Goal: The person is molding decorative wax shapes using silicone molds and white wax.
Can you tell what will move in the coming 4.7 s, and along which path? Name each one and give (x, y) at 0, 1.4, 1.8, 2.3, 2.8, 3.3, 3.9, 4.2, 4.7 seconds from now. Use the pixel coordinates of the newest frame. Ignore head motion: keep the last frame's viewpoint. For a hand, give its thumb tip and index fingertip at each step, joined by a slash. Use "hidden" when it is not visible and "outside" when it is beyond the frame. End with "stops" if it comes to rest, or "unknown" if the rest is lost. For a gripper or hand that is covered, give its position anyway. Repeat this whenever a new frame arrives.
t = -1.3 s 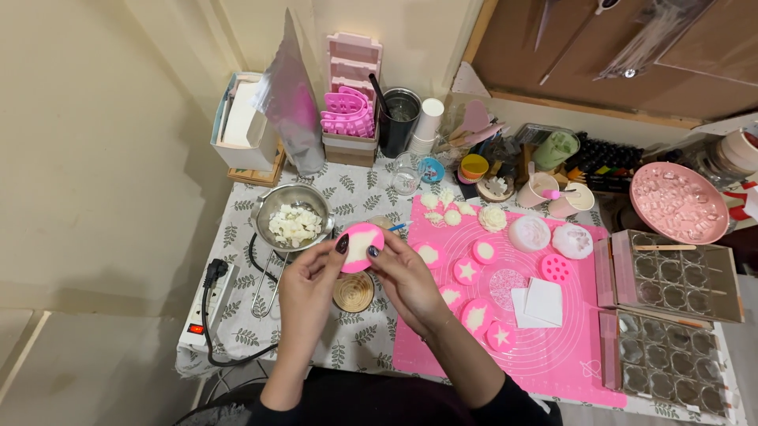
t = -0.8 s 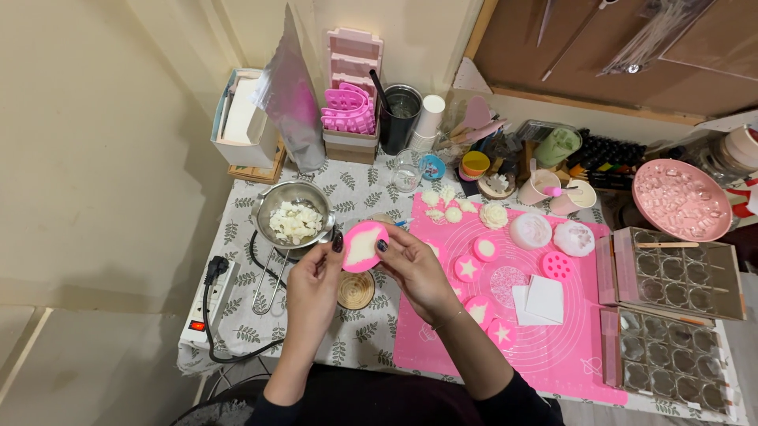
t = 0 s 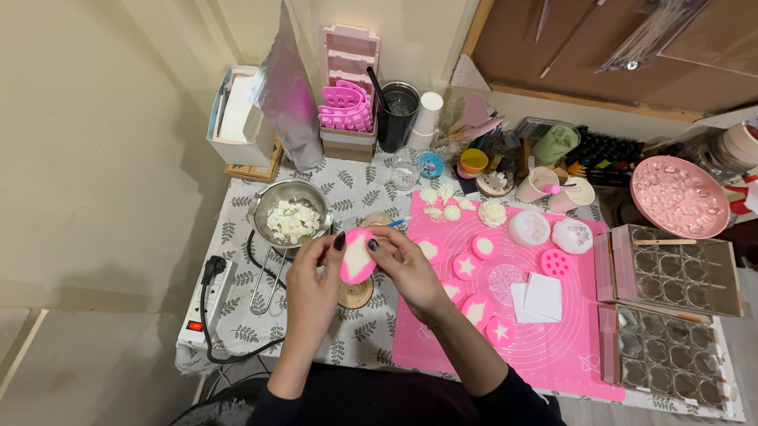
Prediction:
pink oval silicone shell mold: (356, 256) (361, 272) (359, 274) (364, 251) (364, 251) (370, 247) stops
white wax conch shell: (356, 256) (359, 272) (357, 274) (367, 251) (364, 251) (370, 247) stops
left hand: (339, 243)/(337, 242) (342, 251)/(350, 253) (339, 254)/(349, 260) (344, 253)/(346, 242) (341, 246)/(353, 245) (342, 245)/(357, 247) (342, 245)/(358, 243) stops
right hand: (372, 247)/(362, 235) (367, 269)/(363, 248) (366, 273)/(361, 251) (392, 255)/(381, 242) (391, 257)/(379, 249) (390, 252)/(374, 244) (391, 249)/(374, 243) (393, 248)/(376, 244) (401, 239)/(388, 236)

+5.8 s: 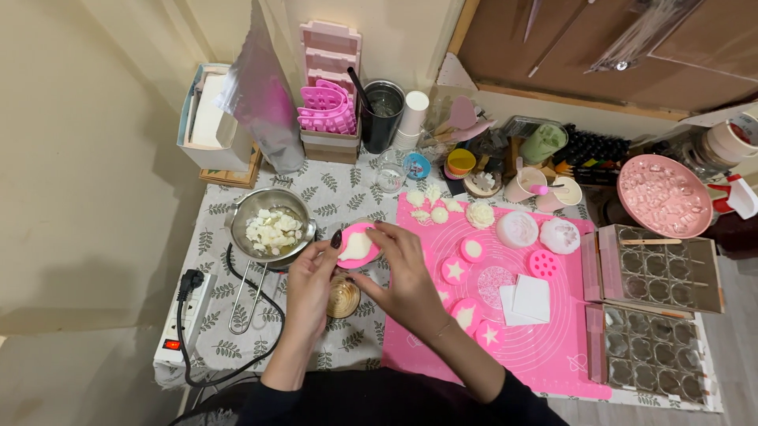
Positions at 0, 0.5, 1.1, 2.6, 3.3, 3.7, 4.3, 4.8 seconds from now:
pink oval silicone shell mold: (358, 245) (361, 245) (335, 247) (343, 248) (350, 250) (331, 249) (324, 259) (341, 242)
white wax conch shell: (356, 246) (373, 234) (395, 230) (410, 242) (422, 250) (432, 232) (425, 232) (429, 242)
left hand: (332, 245)/(341, 244) (342, 249)/(347, 248) (310, 256)/(316, 260) (311, 261)/(315, 254) (319, 257)/(327, 257) (303, 261)/(311, 255) (297, 271)/(307, 265) (313, 252)/(322, 249)
right hand: (354, 276)/(371, 230) (377, 246)/(377, 225) (418, 235)/(395, 235) (440, 244)/(427, 257) (456, 252)/(426, 250) (453, 235)/(440, 237) (435, 234)/(434, 235) (440, 241)/(440, 241)

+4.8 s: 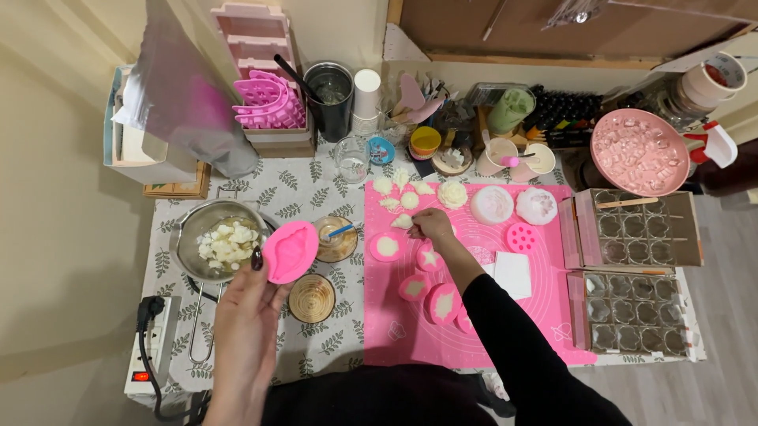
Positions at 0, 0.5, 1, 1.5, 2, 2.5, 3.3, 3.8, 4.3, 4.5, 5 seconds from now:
pink oval silicone shell mold: (290, 251) (328, 253) (350, 273) (348, 282) (363, 283) (413, 296) (482, 280) (507, 265) (528, 268) (526, 274) (521, 280)
left hand: (259, 267)/(269, 261) (297, 268)/(306, 266) (329, 281)/(334, 265) (321, 278)/(340, 263) (359, 307)/(332, 248) (425, 327)/(430, 263) (501, 307)/(501, 256) (499, 252)/(481, 220) (510, 247)/(517, 255) (510, 256)/(515, 243) (523, 254)/(532, 253)
right hand: (414, 218)/(415, 218) (404, 250)/(392, 246) (378, 266)/(360, 267) (380, 270)/(361, 283) (394, 268)/(377, 270) (432, 274)/(413, 270) (493, 280)/(485, 284) (526, 268)/(516, 262) (556, 254)/(534, 245) (551, 257)/(522, 247) (524, 274)/(499, 258)

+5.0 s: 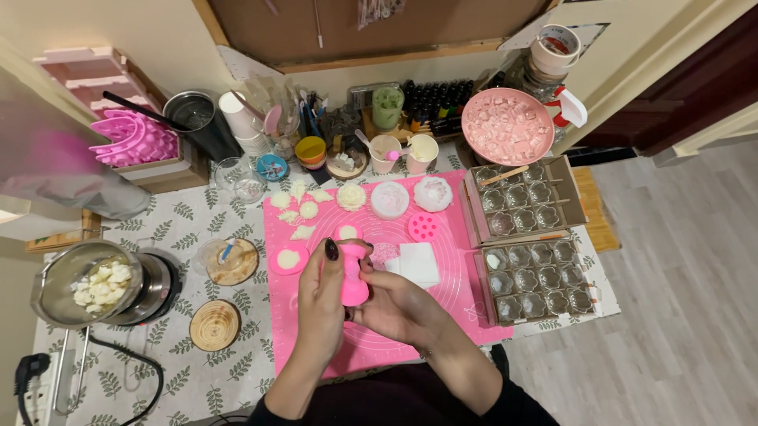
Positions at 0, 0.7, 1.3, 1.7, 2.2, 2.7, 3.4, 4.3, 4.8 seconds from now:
pink oval silicone shell mold: (353, 275) (310, 273) (322, 290) (317, 287) (315, 279) (315, 289) (321, 284) (287, 297) (289, 296)
white paper tissue: (415, 265) (402, 275) (324, 254) (323, 249) (336, 259) (338, 252) (344, 253) (341, 265) (379, 277)
left hand: (333, 249)/(359, 246) (287, 252)/(316, 241) (311, 266)/(322, 245) (302, 258)/(322, 247) (299, 254)/(320, 265) (299, 253)/(321, 273) (310, 257)/(328, 272) (254, 275)/(296, 269) (258, 281)/(296, 260)
right hand: (360, 268)/(342, 257) (415, 270)/(424, 263) (322, 296)/(313, 278) (319, 276)/(318, 265) (335, 284)/(339, 265) (330, 274)/(336, 266) (329, 277)/(338, 263) (346, 262)/(341, 231) (391, 283)/(394, 281)

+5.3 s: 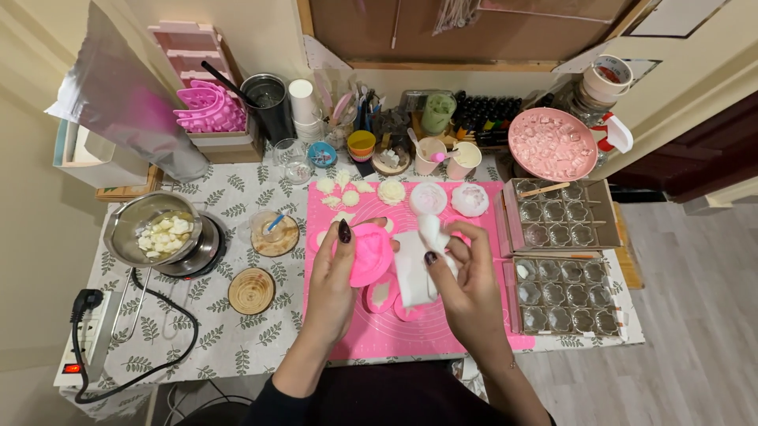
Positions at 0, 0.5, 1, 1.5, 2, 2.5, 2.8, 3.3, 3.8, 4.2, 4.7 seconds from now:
pink oval silicone shell mold: (370, 254) (348, 249) (304, 254) (220, 257) (94, 259) (85, 235) (63, 236) (54, 253) (69, 272) (242, 246) (367, 246)
white paper tissue: (422, 260) (457, 262) (470, 271) stops
left hand: (342, 236)/(347, 222) (337, 234)/(343, 239) (291, 231)/(294, 249) (199, 234)/(207, 249) (84, 241)/(74, 253) (75, 220)/(61, 226) (54, 223)/(41, 232) (36, 246)/(42, 255) (54, 268)/(59, 269) (223, 242)/(238, 244) (306, 277)/(310, 276)
right hand: (434, 259)/(443, 232) (435, 280)/(444, 255) (316, 257)/(320, 240) (237, 265)/(239, 253) (129, 259)/(123, 260) (118, 240)/(107, 244) (124, 222)/(127, 223) (144, 221)/(146, 216) (132, 190)/(133, 186) (261, 251)/(257, 239) (376, 251)/(379, 246)

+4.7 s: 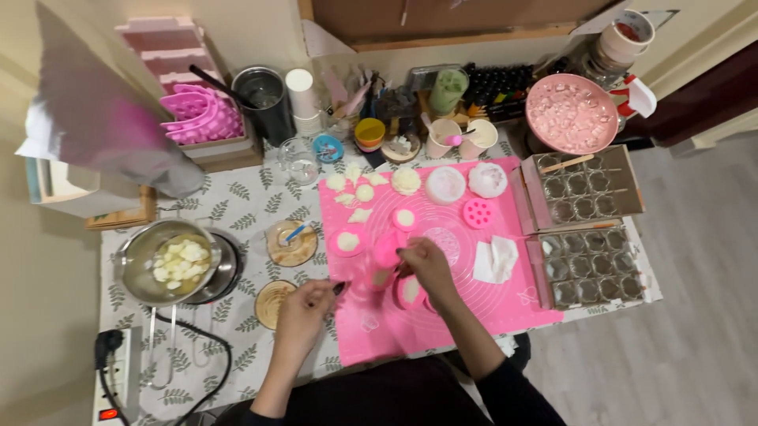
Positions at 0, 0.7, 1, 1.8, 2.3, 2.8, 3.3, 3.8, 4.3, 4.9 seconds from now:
pink oval silicone shell mold: (388, 247) (448, 224) (450, 229) (438, 219) (441, 209) stops
round pink silicone mold with wax: (404, 219) (404, 219) (401, 218) (401, 216) (395, 225) (379, 225) (308, 268) (263, 286) (263, 284) (240, 254)
blue-handled craft knife: (295, 233) (295, 233) (295, 233) (295, 233) (295, 233) (295, 233) (295, 233) (295, 233) (299, 230) (272, 246)
left hand: (332, 293)/(334, 289) (362, 247)/(364, 233) (419, 230)/(394, 188) (419, 224)/(394, 182) (421, 235)/(387, 181) (362, 223)/(349, 196) (277, 263)/(302, 258) (226, 289)/(254, 277) (220, 279)/(252, 265) (184, 264)/(217, 239)
right hand: (400, 253)/(401, 245) (459, 226)/(464, 216) (459, 232)/(464, 225) (443, 224)/(455, 221) (425, 215)/(411, 213) (408, 219)/(391, 212) (332, 264)/(322, 256) (336, 219)/(330, 232) (304, 226)/(301, 227) (297, 257)/(275, 242)

